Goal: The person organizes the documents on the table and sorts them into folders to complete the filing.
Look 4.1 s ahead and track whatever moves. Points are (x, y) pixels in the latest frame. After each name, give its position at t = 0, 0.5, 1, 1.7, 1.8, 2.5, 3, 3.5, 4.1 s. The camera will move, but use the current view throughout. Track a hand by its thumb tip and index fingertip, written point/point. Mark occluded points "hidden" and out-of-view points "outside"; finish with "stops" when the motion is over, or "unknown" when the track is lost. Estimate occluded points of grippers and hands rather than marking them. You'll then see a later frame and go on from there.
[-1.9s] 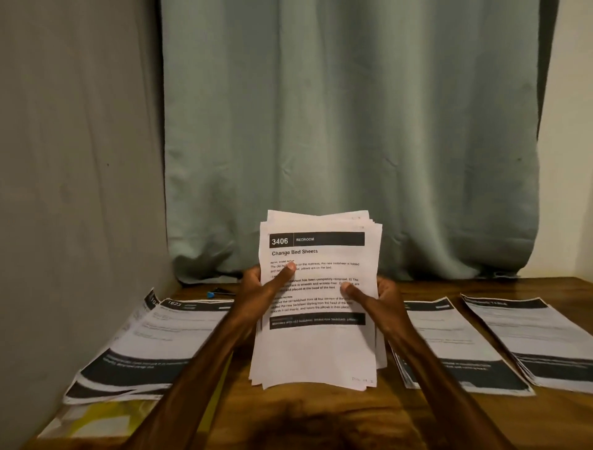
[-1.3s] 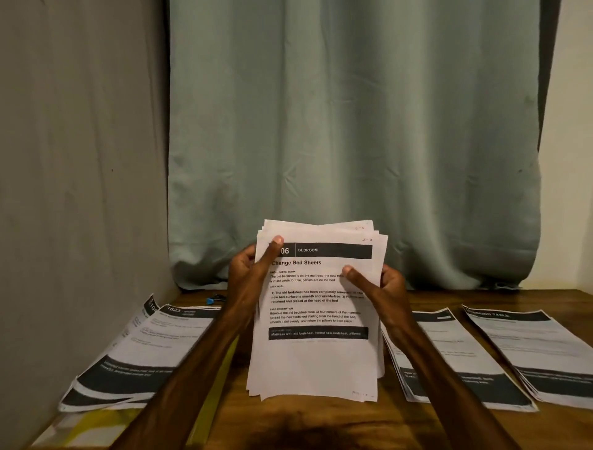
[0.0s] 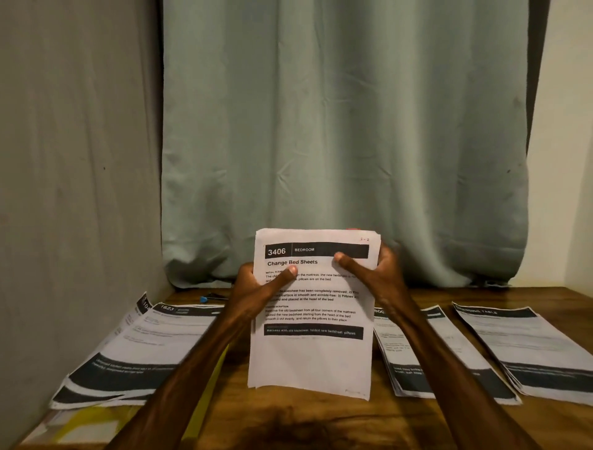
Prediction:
printed sheet 3406 Change Bed Sheets: (313, 312) (329, 316) (327, 376) (331, 376) (331, 377) (316, 349) (278, 324) (285, 335) (292, 348)
printed sheet about medicine: hidden hidden hidden hidden hidden (338, 443) (338, 443) (342, 398) (351, 392)
left hand: (293, 269)/(279, 266) (299, 265)/(297, 264) (301, 331)/(297, 329) (298, 326)/(292, 327) (299, 328)/(288, 323) (293, 311)/(289, 311) (263, 300)/(261, 301) (267, 306)/(267, 303) (273, 308)/(272, 305)
right hand: (340, 256)/(351, 237) (352, 279)/(351, 271) (347, 313)/(353, 307) (353, 318)/(361, 315) (353, 317)/(360, 316) (364, 293)/(361, 296) (359, 326)/(355, 320) (335, 342)/(348, 336) (351, 324)/(353, 328)

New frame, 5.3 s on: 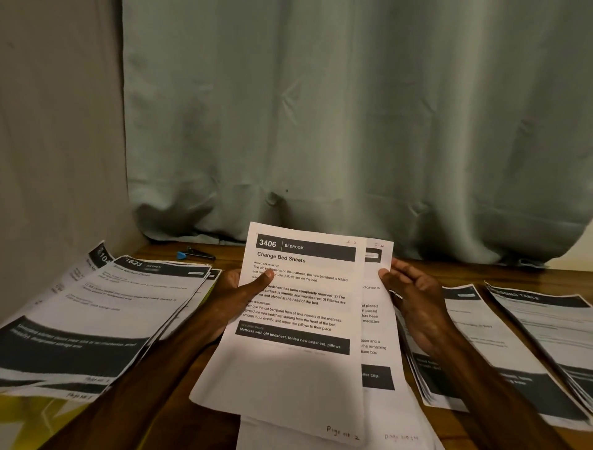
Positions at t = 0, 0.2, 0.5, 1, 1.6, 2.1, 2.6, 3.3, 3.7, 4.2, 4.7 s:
printed sheet 3406 Change Bed Sheets: (295, 325) (294, 327) (293, 336) (268, 308) (269, 310) (274, 316) (270, 324) (272, 325) (273, 323) (271, 320) (277, 315)
printed sheet about medicine: (375, 348) (375, 350) (314, 337) hidden hidden hidden (343, 343) (345, 357) (346, 357) (301, 429) (295, 435)
printed sheet with thin black bands: hidden hidden hidden (365, 385) (370, 374) (374, 346) (399, 282) (435, 257) (426, 259) (407, 261) (372, 302)
left hand: (276, 273)/(270, 271) (279, 274)/(272, 272) (276, 274)/(272, 271) (242, 259)/(239, 257) (243, 261)/(240, 259) (248, 263)/(248, 262) (247, 270)/(243, 270) (247, 261)/(247, 262) stops
right hand: (381, 272)/(382, 261) (378, 272)/(379, 261) (358, 281)/(357, 265) (368, 306)/(375, 313) (354, 312)/(367, 314) (371, 284)/(373, 281) (429, 263)/(435, 260) (477, 268)/(494, 268) (470, 257)/(484, 253) (442, 252)/(448, 245) (386, 272)/(387, 269)

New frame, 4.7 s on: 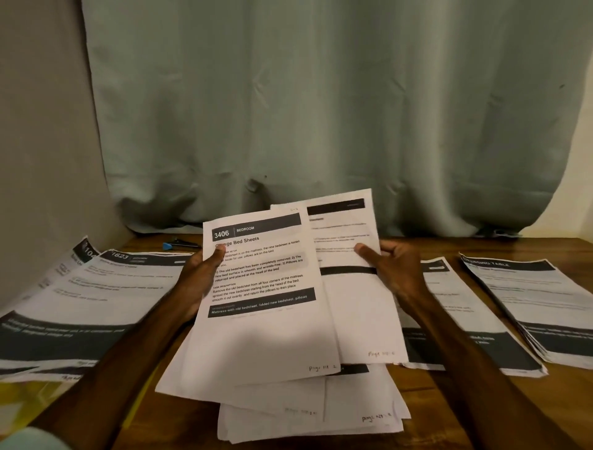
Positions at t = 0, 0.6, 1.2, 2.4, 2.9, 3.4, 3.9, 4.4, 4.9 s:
printed sheet 3406 Change Bed Sheets: (260, 295) (259, 290) (278, 273) (253, 268) (264, 275) (266, 277) (264, 275) (263, 278) (262, 284)
printed sheet with thin black bands: (347, 276) (308, 307) (302, 357) (278, 349) (289, 369) (291, 372) (290, 369) (288, 368) (290, 377)
printed sheet 2945 Empty Suitcase: (352, 390) (352, 390) (352, 390) (352, 390) (320, 366) (327, 353) (316, 365) (311, 363) (342, 351)
left hand: (224, 244)/(227, 249) (221, 242)/(215, 239) (245, 249)/(246, 245) (223, 245)/(226, 241) (231, 250)/(234, 244) (234, 251)/(237, 243) (231, 250)/(232, 243) (233, 253)/(234, 246) (235, 259)/(237, 260)
right hand: (360, 248)/(361, 246) (320, 259)/(310, 276) (337, 244)/(323, 251) (319, 306)/(340, 299) (326, 304)/(339, 296) (325, 300)/(338, 290) (312, 301)/(317, 267) (317, 282)/(329, 254) (339, 277)/(342, 269)

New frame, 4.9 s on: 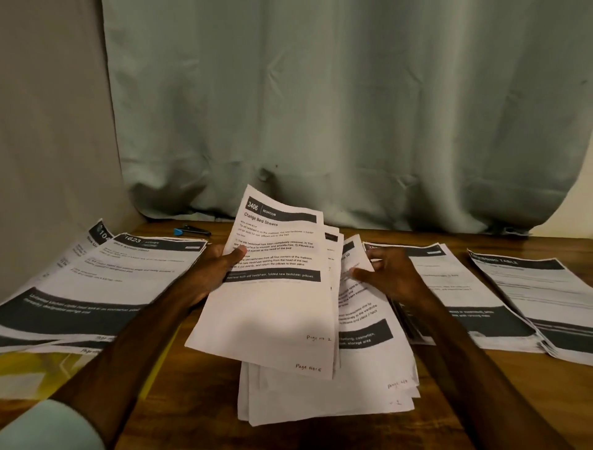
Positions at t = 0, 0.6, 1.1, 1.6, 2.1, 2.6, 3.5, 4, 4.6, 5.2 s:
printed sheet 3406 Change Bed Sheets: (271, 272) (271, 280) (265, 268) (268, 267) (269, 295) (268, 270) (250, 238) (252, 241) (253, 242) (259, 253)
printed sheet with thin black bands: (296, 362) (295, 358) (290, 362) (288, 369) (293, 398) (301, 368) hidden hidden hidden hidden
printed sheet 2945 Empty Suitcase: (359, 329) (422, 226) (412, 227) (348, 267) (329, 315) (334, 276) hidden hidden hidden hidden
printed sheet Cup of Instant Coffee: hidden (371, 358) (371, 358) (371, 358) (371, 358) (371, 358) (371, 358) (320, 332) (332, 318) (363, 241)
left hand: (245, 246)/(247, 247) (236, 239)/(232, 236) (224, 236)/(230, 230) (227, 238)/(232, 233) (251, 262)/(239, 247) (238, 233)/(235, 227) (231, 235)/(229, 224) (231, 238)/(230, 226) (231, 239)/(231, 225) (235, 239)/(238, 225)
right hand: (348, 267)/(351, 260) (465, 224)/(466, 219) (443, 229)/(446, 223) (364, 242)/(368, 231) (319, 268)/(314, 260) (317, 260)/(316, 252) (322, 297)/(343, 282) (331, 293)/(351, 287) (347, 271)/(357, 268) (399, 222)/(405, 221)

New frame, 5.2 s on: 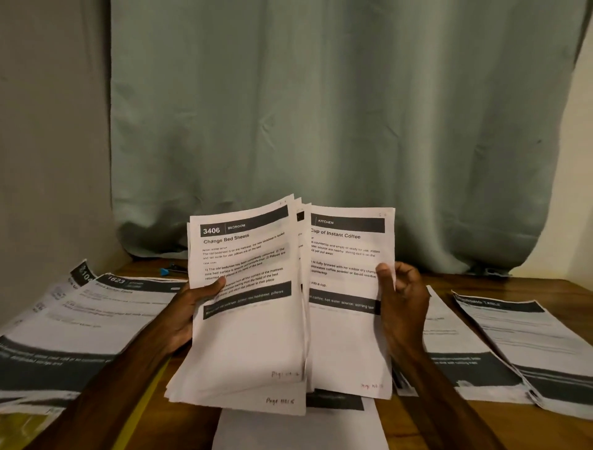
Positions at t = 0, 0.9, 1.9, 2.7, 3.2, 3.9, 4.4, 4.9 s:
printed sheet 3406 Change Bed Sheets: (246, 297) (271, 302) (239, 276) (241, 282) (254, 297) (265, 316) (233, 323) hidden
printed sheet 2652 Screen Cleaning Check: (301, 422) (301, 422) (301, 422) (322, 397) (349, 316) (420, 264) (315, 318) (298, 331)
left hand: (222, 283)/(226, 268) (241, 283)/(245, 266) (209, 267)/(218, 259) (207, 270)/(215, 263) (227, 277)/(228, 271) (241, 290)/(238, 285) (245, 294)/(243, 287) (269, 314)/(262, 299)
right hand: (384, 268)/(389, 266) (354, 273)/(354, 268) (363, 290)/(360, 288) (328, 340)/(336, 314) (367, 281)/(374, 274) (430, 289)/(445, 285) (340, 290)/(340, 288) (324, 299)/(326, 291)

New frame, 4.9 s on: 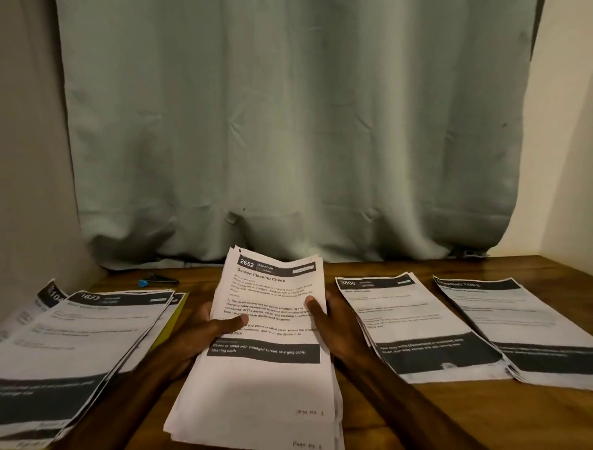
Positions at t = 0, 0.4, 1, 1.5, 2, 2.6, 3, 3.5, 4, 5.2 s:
printed sheet 2652 Screen Cleaning Check: (266, 339) (268, 290) hidden hidden hidden (282, 373) (268, 350) (249, 345) (247, 343) (251, 363)
left hand: (251, 318)/(243, 303) (245, 273)/(238, 260) (253, 242)/(239, 229) (253, 191)/(235, 184) (251, 230)/(246, 231) (279, 288)/(276, 269) (279, 290)/(273, 283) (271, 296)/(271, 293) (279, 291)/(276, 288) (279, 299)/(276, 291)
right hand: (306, 298)/(308, 289) (309, 275)/(309, 265) (327, 247)/(340, 236) (326, 211)/(343, 197) (313, 236)/(322, 224) (294, 304)/(295, 293) (291, 313)/(294, 304) (288, 316)/(293, 305) (290, 316)/(291, 306) (285, 320)/(289, 305)

